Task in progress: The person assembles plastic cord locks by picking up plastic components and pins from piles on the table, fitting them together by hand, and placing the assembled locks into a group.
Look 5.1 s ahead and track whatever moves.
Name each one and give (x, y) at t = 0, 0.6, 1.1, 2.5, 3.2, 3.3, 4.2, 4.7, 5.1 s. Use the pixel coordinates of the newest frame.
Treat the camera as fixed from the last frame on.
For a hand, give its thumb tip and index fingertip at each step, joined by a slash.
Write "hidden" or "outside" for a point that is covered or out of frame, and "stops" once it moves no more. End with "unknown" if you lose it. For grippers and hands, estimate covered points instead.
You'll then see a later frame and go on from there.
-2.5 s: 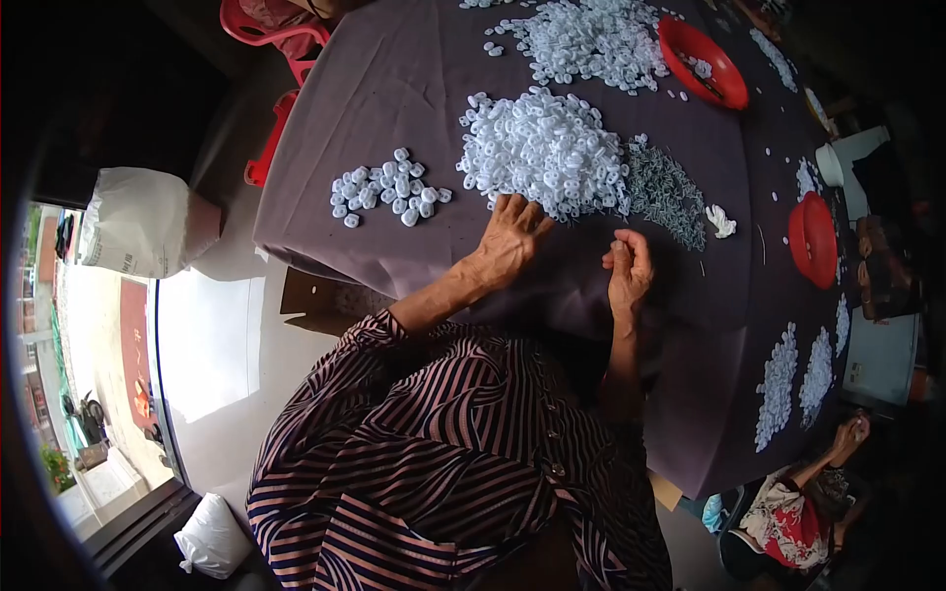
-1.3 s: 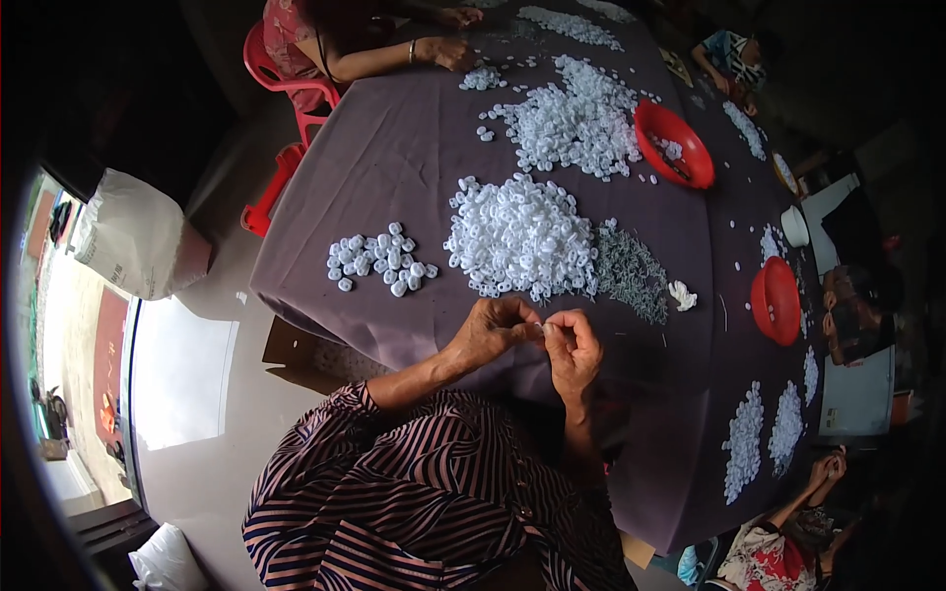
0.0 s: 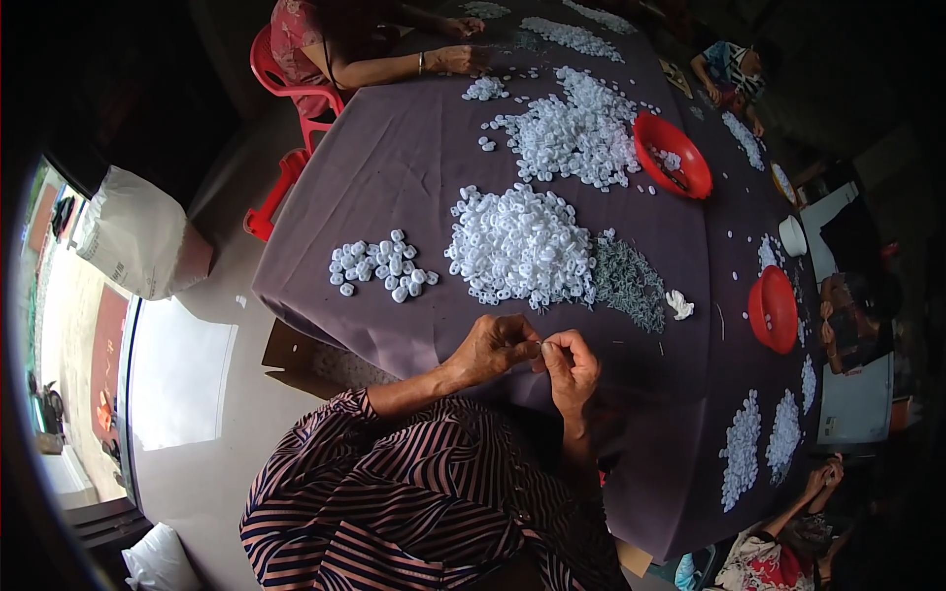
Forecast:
small white plastic cord lock insert: (540, 343) (551, 349) (556, 341) (583, 350) (579, 349) (579, 349) (564, 346) (555, 345) (551, 345)
white oval cord lock housing: hidden hidden hidden hidden (532, 313) (536, 316) (546, 352) stops
left hand: (549, 357)/(546, 358) (555, 367)/(555, 365) (556, 349)/(558, 349) (522, 308)/(521, 305) (536, 316)/(535, 316) (537, 319)/(542, 321) (548, 358)/(554, 347) (545, 358)/(549, 346) (544, 362)/(548, 352)
right hand: (557, 354)/(557, 359) (565, 360)/(564, 364) (563, 359)/(567, 352) (593, 358)/(589, 361) (587, 358)/(585, 358) (589, 359)/(586, 360) (571, 359)/(570, 356) (562, 357)/(561, 356) (558, 356)/(557, 355)

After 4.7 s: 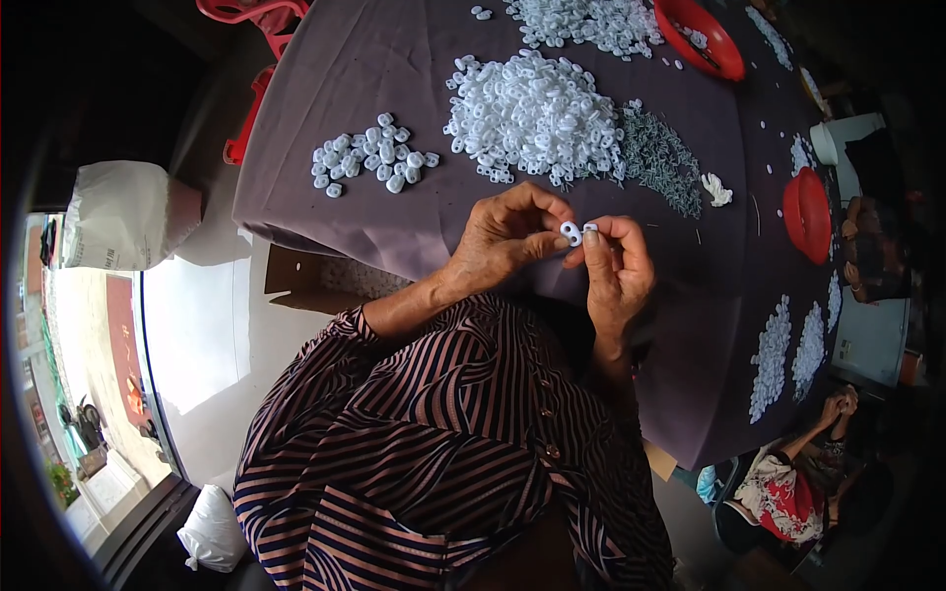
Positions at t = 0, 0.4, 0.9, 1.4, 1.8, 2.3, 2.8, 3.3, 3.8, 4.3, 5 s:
small white plastic cord lock insert: (590, 226) (582, 226) (578, 227) (569, 226) (564, 233) (561, 233) (565, 233) (575, 231) (575, 230) (565, 231) (584, 228)
white oval cord lock housing: (571, 233) (564, 237) (559, 237) (558, 235) (556, 240) (554, 240) (558, 241) (564, 239) (564, 236) (556, 238) (548, 236)
left hand: (573, 249)/(579, 227) (572, 256)/(577, 238) (561, 231)/(567, 236) (558, 229)/(562, 235) (554, 231)/(558, 240) (553, 232)/(555, 242) (556, 231)/(557, 239) (562, 233)/(565, 238) (563, 237)/(564, 237) (555, 237)/(559, 237) (550, 230)/(554, 238)
right hand: (603, 247)/(602, 245) (596, 245)/(595, 243) (592, 243)/(589, 244) (586, 240)/(581, 246) (589, 244)/(578, 249) (585, 245)/(580, 248) (586, 243)/(584, 246) (595, 246)/(593, 244) (587, 249)/(588, 244) (585, 249)/(585, 238) (600, 242)/(599, 235)

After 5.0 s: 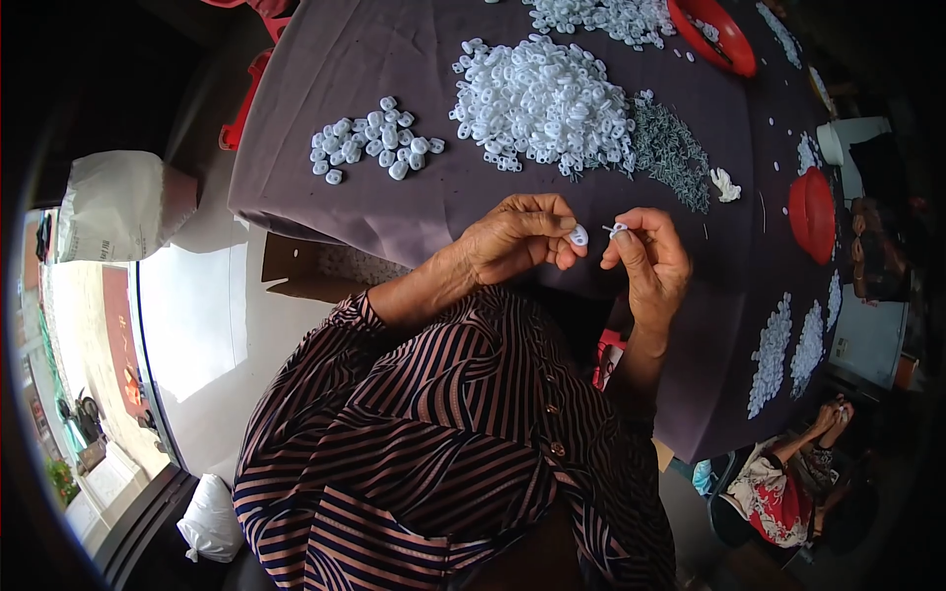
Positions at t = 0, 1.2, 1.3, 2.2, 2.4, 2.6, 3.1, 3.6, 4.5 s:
white oval cord lock housing: (578, 235) (603, 243) (604, 243) (625, 242) (626, 241) (626, 241) (625, 240) (620, 242) (615, 241)
left hand: (580, 229)/(584, 237) (605, 235)/(602, 242) (606, 235)/(603, 242) (625, 234)/(625, 242) (625, 234)/(625, 242) unknown
right hand: (635, 246)/(634, 237) (633, 252)/(628, 244) (634, 252)/(629, 243) (656, 254)/(651, 243) (659, 251)/(652, 241) (656, 251)/(649, 243) (646, 263)/(653, 239) (618, 264)/(637, 245) (616, 257)/(629, 258)

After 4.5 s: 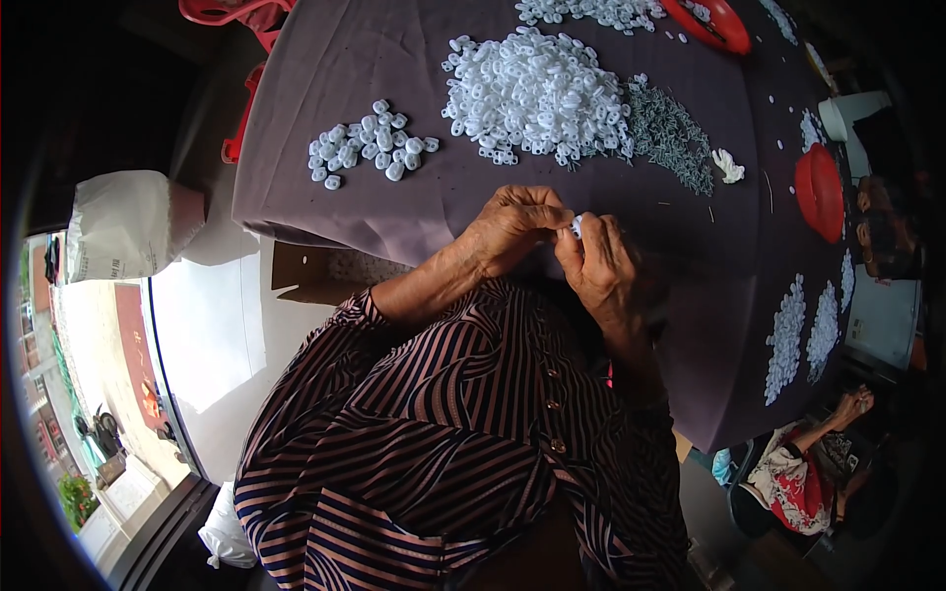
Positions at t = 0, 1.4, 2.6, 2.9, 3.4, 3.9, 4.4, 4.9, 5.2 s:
small white plastic cord lock insert: hidden hidden (561, 147) (616, 171) (624, 180) (635, 186) (640, 194) (620, 211) (610, 216)
small metal spring pin: hidden hidden (634, 178) (636, 174) hidden hidden hidden (625, 223) (631, 211)
left hand: (575, 221)/(570, 229) (351, 151)/(351, 133) (564, 158)/(564, 154) (618, 194)/(620, 189) (628, 207)/(625, 201) (635, 213)/(633, 207) (647, 215)/(644, 212) (623, 228)/(621, 229) (614, 235)/(619, 241)
right hand: (580, 243)/(593, 243) (680, 146)/(687, 151) (657, 191)/(655, 190) (661, 199)/(658, 191) (651, 210)/(648, 210) (660, 220)/(659, 217) (659, 220)/(661, 220) (651, 226)/(637, 212) (631, 227)/(619, 219)

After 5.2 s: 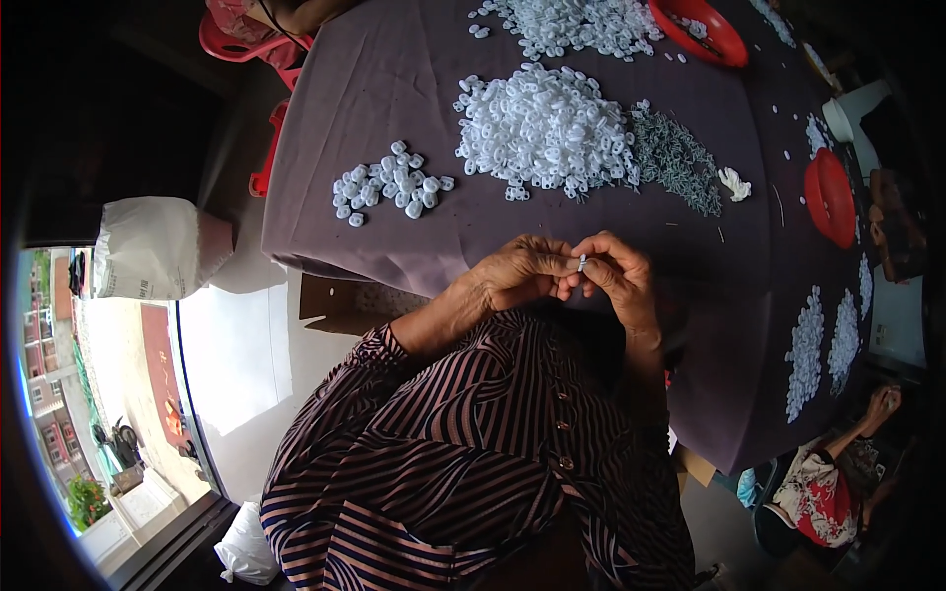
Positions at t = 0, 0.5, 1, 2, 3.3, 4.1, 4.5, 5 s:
small white plastic cord lock insert: (582, 263) (598, 247) (629, 227) (650, 245) (638, 251) (612, 249) (599, 255) (602, 256)
white oval cord lock housing: hidden hidden (554, 178) (630, 248) (623, 257) (606, 257) (593, 261) (598, 261)
small metal spring pin: (602, 257) (613, 241) (622, 226) hidden hidden hidden hidden hidden
left hand: (585, 279)/(592, 283) (474, 173)/(471, 163) (566, 189)/(569, 189) (635, 266)/(640, 252) (631, 282)/(633, 269) (606, 265)/(607, 267) (593, 263)/(596, 272) (598, 258)/(596, 268)
right hand: (599, 272)/(589, 265) (617, 255)/(614, 253) (643, 238)/(640, 231) (658, 271)/(661, 256) (650, 271)/(648, 264) (628, 267)/(624, 261) (614, 275)/(612, 264) (595, 284)/(613, 272)

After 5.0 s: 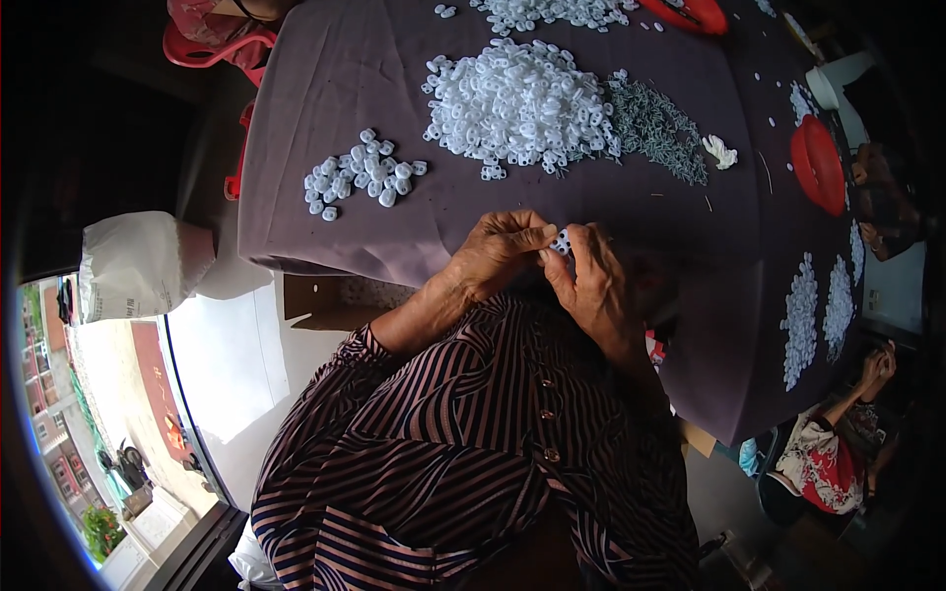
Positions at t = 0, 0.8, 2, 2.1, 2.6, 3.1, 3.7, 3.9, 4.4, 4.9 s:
white oval cord lock housing: (560, 244) hidden hidden hidden (329, 200) (343, 245) (306, 320) (289, 348) hidden hidden
left hand: (560, 240)/(558, 253) (528, 237)/(526, 250) (306, 188)/(308, 183) (304, 188)/(308, 183) (336, 208)/(341, 198) (345, 255)/(353, 232) (312, 342)/(311, 317) (298, 369)/(295, 351) (268, 341)/(262, 333) (312, 266)/(313, 252)
right hand: (559, 270)/(580, 255) (528, 258)/(537, 252) (586, 166)/(593, 169) (583, 169)/(589, 171) (590, 169)/(592, 163) (559, 177)/(568, 186) (496, 222)/(507, 231) (463, 251)/(477, 259) (485, 329)/(492, 328) (525, 301)/(529, 302)

